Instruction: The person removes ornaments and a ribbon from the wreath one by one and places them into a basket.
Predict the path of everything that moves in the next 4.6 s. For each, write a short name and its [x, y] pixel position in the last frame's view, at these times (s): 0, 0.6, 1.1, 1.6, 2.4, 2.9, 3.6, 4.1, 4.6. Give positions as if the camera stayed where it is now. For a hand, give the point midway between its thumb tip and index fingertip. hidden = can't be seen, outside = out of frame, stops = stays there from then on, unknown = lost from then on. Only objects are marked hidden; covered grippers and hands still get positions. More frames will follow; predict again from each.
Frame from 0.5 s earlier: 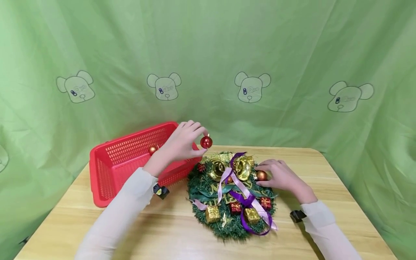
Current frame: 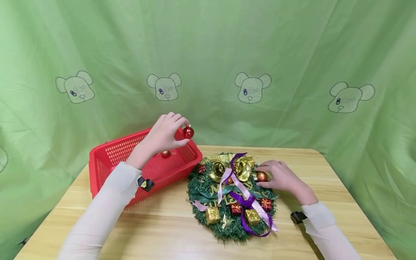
shiny red ball ornament: [188, 133] [165, 132] [156, 135] [152, 137] [146, 145] [145, 152] [143, 156] stops
left hand: [199, 133] [176, 134] [167, 137] [163, 139] [159, 146] [158, 149] [157, 155] stops

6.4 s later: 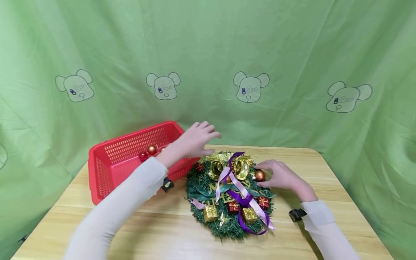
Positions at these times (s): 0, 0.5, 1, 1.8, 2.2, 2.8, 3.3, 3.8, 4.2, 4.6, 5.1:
copper-gold ball ornament: [259, 176] [259, 176] [259, 176] [259, 177] [260, 176] [259, 176] [255, 170] [250, 161] [246, 155] [240, 147] [225, 130]
left hand: [228, 144] [266, 168] [270, 175] [270, 177] [270, 176] [269, 176] [265, 171] [260, 163] [256, 158] [250, 149] [236, 133]

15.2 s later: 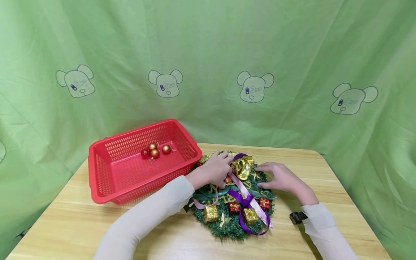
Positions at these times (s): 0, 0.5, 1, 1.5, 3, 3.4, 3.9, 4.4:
copper-gold ball ornament: [228, 179] [228, 179] [228, 179] [228, 179] [232, 170] [229, 159] [217, 139] [196, 130]
left hand: [237, 180] [236, 180] [237, 178] [240, 179] [241, 170] [239, 160] [226, 139] [205, 130]

